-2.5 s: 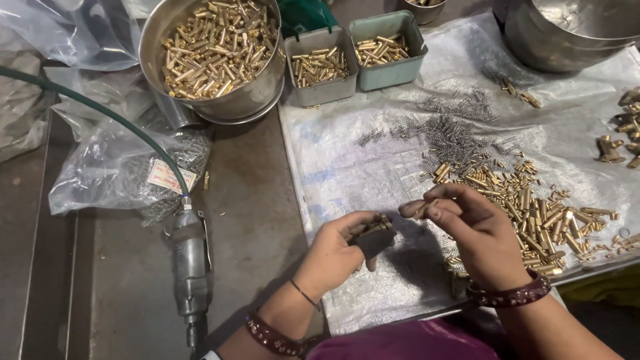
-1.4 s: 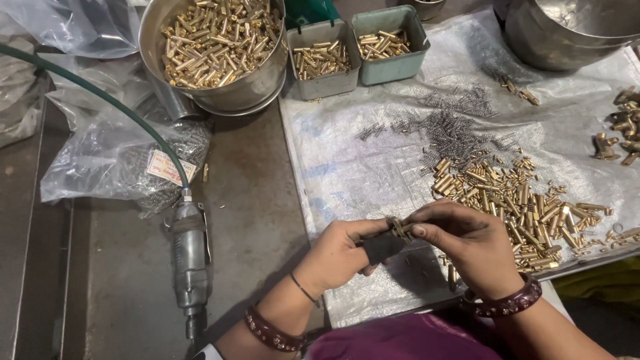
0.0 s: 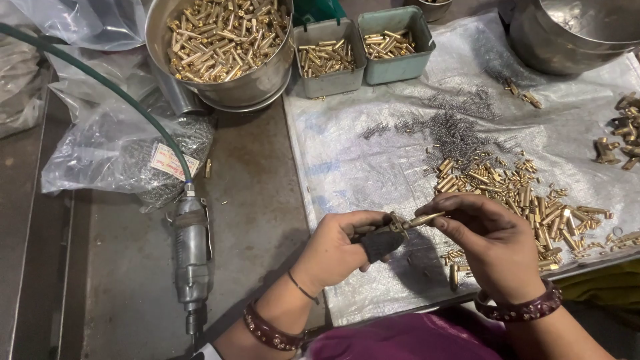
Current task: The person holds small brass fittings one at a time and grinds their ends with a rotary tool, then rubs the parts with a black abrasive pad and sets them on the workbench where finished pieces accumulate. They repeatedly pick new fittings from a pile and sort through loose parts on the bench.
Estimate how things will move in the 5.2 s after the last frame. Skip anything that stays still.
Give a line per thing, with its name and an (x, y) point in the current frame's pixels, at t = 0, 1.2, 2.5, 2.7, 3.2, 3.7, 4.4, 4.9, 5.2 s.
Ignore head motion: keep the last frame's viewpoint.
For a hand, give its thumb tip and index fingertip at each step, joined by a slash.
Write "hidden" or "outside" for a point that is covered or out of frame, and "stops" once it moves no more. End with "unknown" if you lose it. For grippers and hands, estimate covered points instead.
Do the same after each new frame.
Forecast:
brass cylindrical sleeve: (425, 219) (429, 224) (426, 225) (420, 225) (417, 226) (416, 230) stops
left hand: (385, 243)/(396, 221) (392, 249)/(402, 229) stops
right hand: (445, 223)/(442, 205) (457, 227)/(458, 212) (458, 228)/(461, 222) (450, 229)/(449, 223) (447, 229)/(444, 222) (444, 227)/(441, 212) stops

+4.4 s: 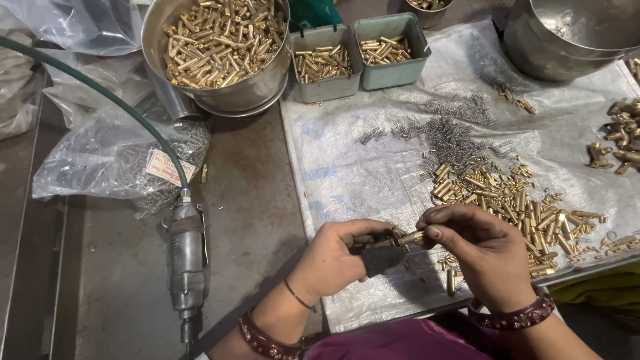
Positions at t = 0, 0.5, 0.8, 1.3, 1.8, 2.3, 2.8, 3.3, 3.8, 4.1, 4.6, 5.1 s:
right hand: (438, 229)/(434, 215) (439, 229)/(435, 216) (439, 231)/(435, 217) (436, 236)/(433, 217) (436, 235)/(433, 213) (434, 235)/(430, 214) (417, 250)/(415, 228) (424, 251)/(419, 232) (425, 254)/(421, 239) (427, 255)/(415, 239) (426, 242)/(418, 227) (423, 247)/(413, 229)

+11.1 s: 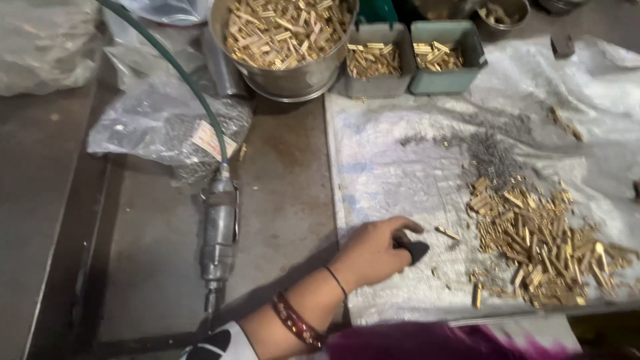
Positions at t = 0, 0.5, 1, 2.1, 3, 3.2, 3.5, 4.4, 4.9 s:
left hand: (412, 253)/(421, 233) (410, 256)/(425, 235) (415, 244)/(420, 224) (409, 242)/(418, 222) (409, 244)/(419, 226) (411, 244)/(421, 226) (412, 246)/(422, 229) (387, 209)/(386, 178) (379, 205)/(394, 183)

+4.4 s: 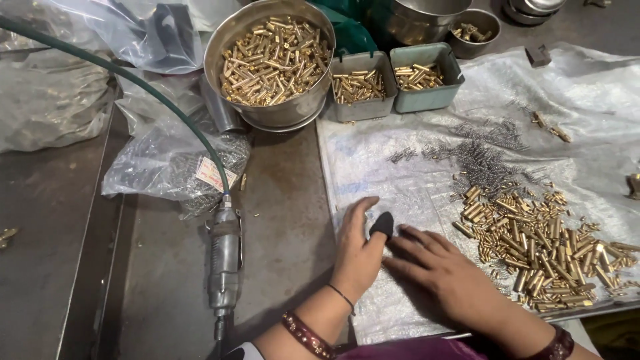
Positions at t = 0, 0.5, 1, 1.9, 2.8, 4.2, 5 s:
brass valve body fitting: hidden hidden hidden hidden hidden (504, 209) (532, 224)
brass cylindrical sleeve: hidden hidden hidden hidden hidden (565, 226) (535, 229)
left hand: (379, 231)/(375, 200) (370, 227)/(382, 205) (366, 230)/(376, 202) (367, 233)/(382, 206) (395, 251)/(408, 236) (492, 234)/(513, 209) (508, 250)/(535, 215)
right hand: (403, 284)/(388, 253) (433, 259)/(423, 237) (432, 240)/(412, 206) (456, 204)/(487, 161) (612, 207)/(617, 197) (591, 217)/(588, 202) (559, 231)/(559, 225)

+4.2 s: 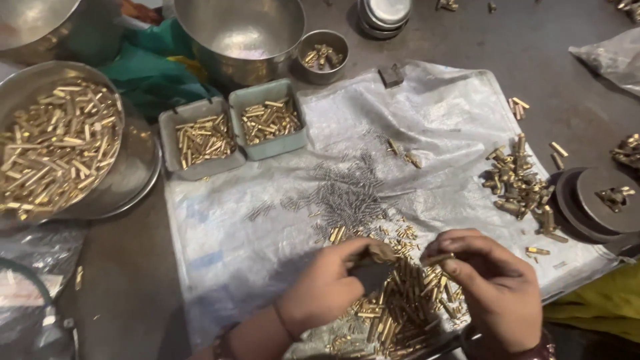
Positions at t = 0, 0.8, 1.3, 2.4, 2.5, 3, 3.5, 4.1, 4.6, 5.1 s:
brass valve body fitting: (376, 254) (391, 282) (392, 287) (389, 287) (386, 287) (389, 281) (388, 279) (393, 281) (358, 274) (371, 258)
brass cylindrical sleeve: (437, 259) (410, 267) (412, 272) (416, 285) (413, 286) (435, 268) (455, 251) stops
left hand: (364, 288)/(385, 251) (371, 314)/(392, 272) (384, 313)/(395, 281) (389, 313)/(403, 274) (390, 314)/(402, 278) (394, 307)/(409, 279) (375, 303)/(390, 268) (379, 304)/(399, 273) (374, 297)/(378, 263) (371, 276)/(378, 260)
right hand: (450, 258)/(447, 240) (422, 279)/(423, 270) (430, 276)/(427, 265) (424, 309)/(421, 290) (421, 311)/(418, 292) (442, 282)/(442, 255) (420, 285)/(410, 262) (412, 294)/(402, 273) (580, 219)/(592, 206) outside

